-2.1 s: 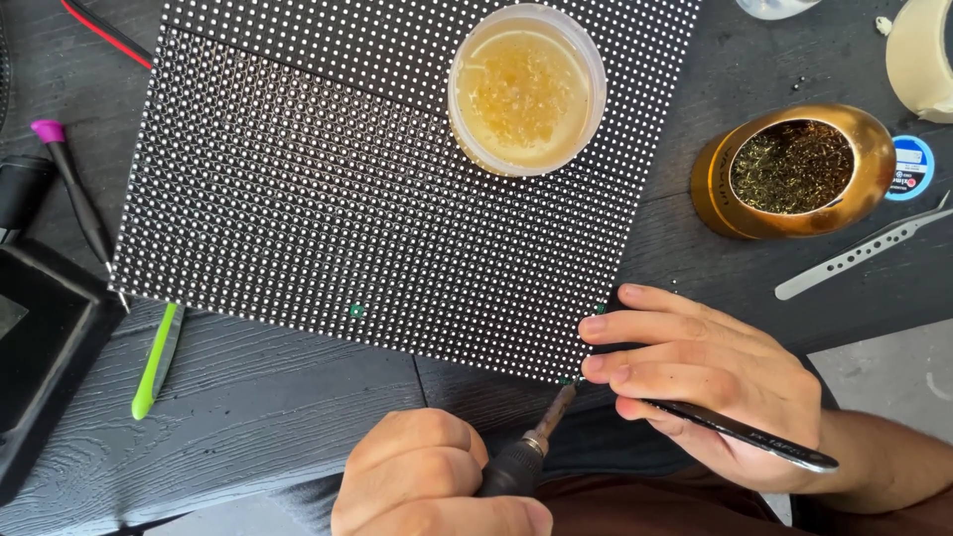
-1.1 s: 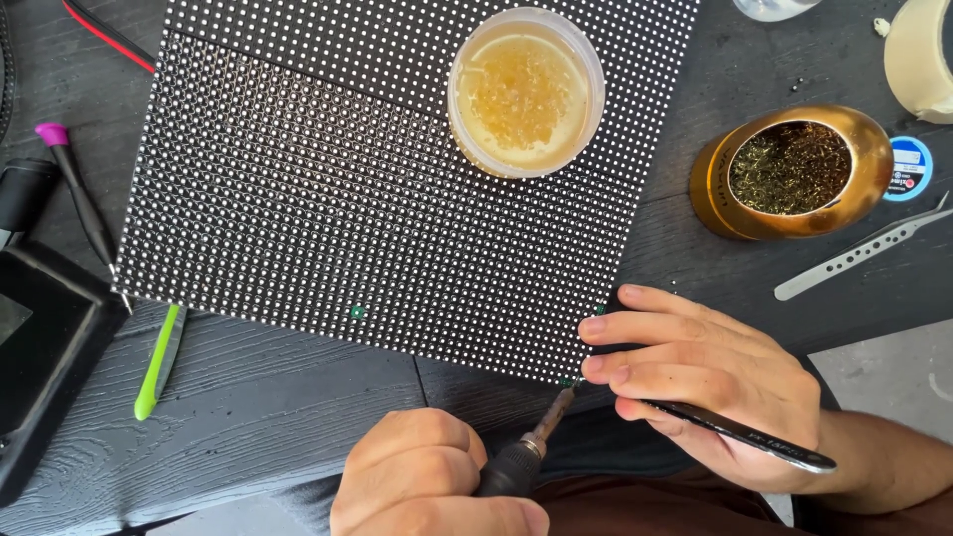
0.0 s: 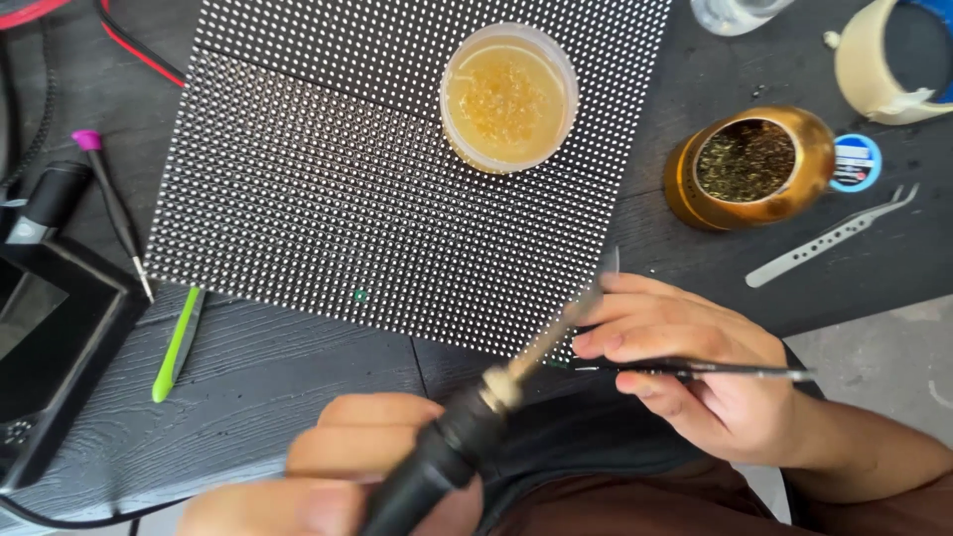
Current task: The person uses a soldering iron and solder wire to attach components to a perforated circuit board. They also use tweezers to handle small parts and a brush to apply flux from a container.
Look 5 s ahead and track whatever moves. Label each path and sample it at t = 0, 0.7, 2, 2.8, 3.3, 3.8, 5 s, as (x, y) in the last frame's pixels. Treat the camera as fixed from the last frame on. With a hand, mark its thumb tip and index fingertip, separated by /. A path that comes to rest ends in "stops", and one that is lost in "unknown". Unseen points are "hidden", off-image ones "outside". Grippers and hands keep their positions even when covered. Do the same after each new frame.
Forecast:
soldering iron with black handle: (454, 439) (467, 364) (432, 380) outside outside outside (832, 514)
black tweezers: (700, 369) (753, 440) (632, 495) outside outside outside (652, 320)
left hand: (354, 513)/(327, 516) (577, 432)/(555, 439) (514, 441)/(517, 421) outside outside outside (710, 346)/(688, 334)
right hand: (629, 378)/(604, 353) (687, 439)/(649, 428) (605, 465)/(569, 426) outside outside outside outside

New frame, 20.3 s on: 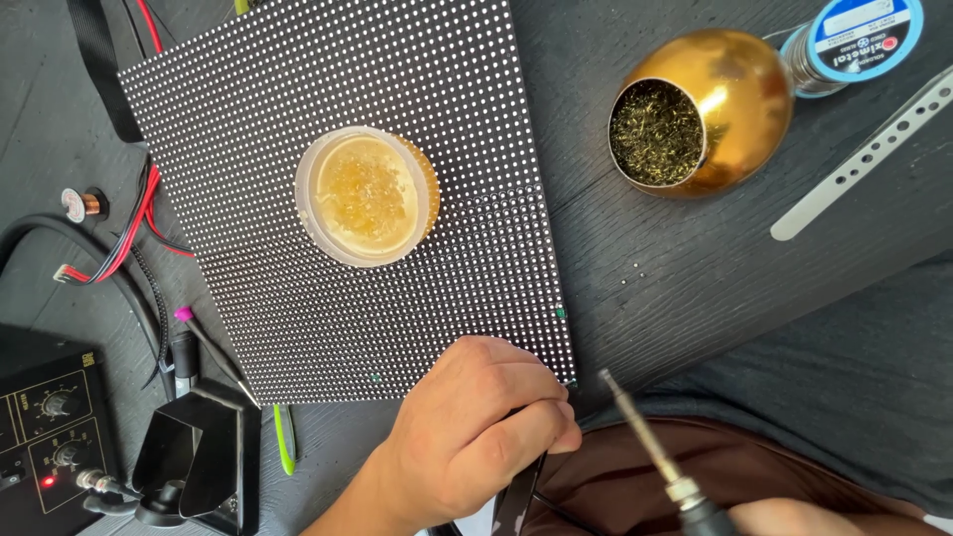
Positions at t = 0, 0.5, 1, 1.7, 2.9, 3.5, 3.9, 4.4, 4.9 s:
soldering iron with black handle: hidden hidden (798, 521) outside hidden hidden hidden hidden hidden
black tweezers: (518, 491) (515, 492) (436, 406) outside (720, 65) (671, 54) (668, 78) (540, 200) (463, 273)
round gold tip cleaner with brass wool: (700, 115) (700, 115) (700, 115) (700, 115) (686, 143) (650, 156) (637, 161) (677, 127) (677, 127)
left hand: (573, 419)/(562, 410) (568, 416)/(567, 410) (506, 437)/(505, 409) outside outside/(837, 202) (919, 310)/(689, 231) unknown

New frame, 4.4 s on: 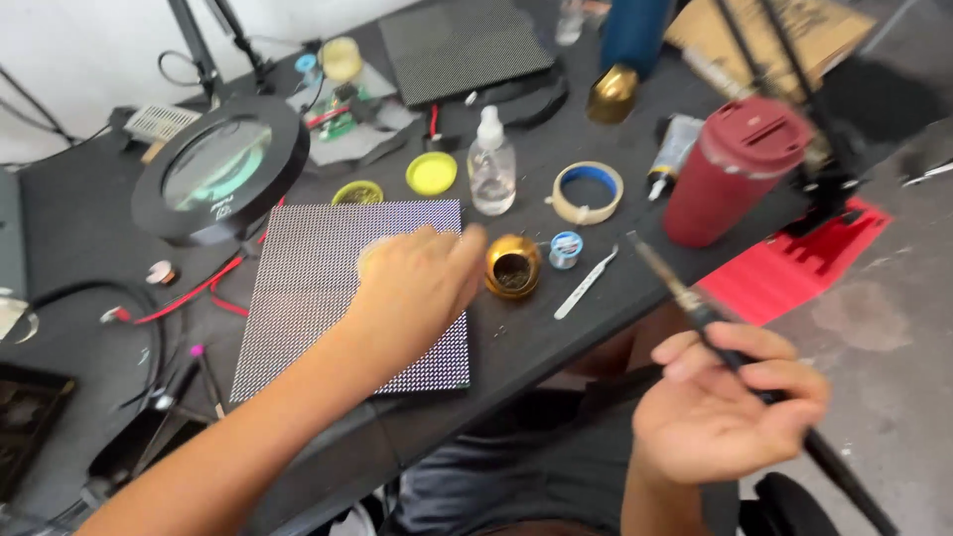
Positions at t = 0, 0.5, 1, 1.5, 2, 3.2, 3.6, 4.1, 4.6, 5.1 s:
soldering iron with black handle: (730, 345) (727, 324) (746, 319) (681, 323) (559, 327) (538, 329) stops
black tweezers: (454, 272) (412, 309) stops
blue solder wire spool: (564, 250) (564, 250) (526, 254) (468, 260) (398, 333) (425, 380) (425, 377) stops
left hand: (485, 259)/(460, 268) (420, 326)/(445, 307) (575, 258)/(580, 244) (502, 266)/(510, 214) (429, 311)/(408, 299) (439, 340)/(408, 335) (435, 337)/(404, 326) (432, 337)/(400, 326) stops
right hand: (806, 412)/(746, 378) (811, 371)/(759, 360) (822, 360)/(778, 356) (759, 351)/(720, 355) (615, 316)/(592, 339) (576, 309)/(566, 329) stops

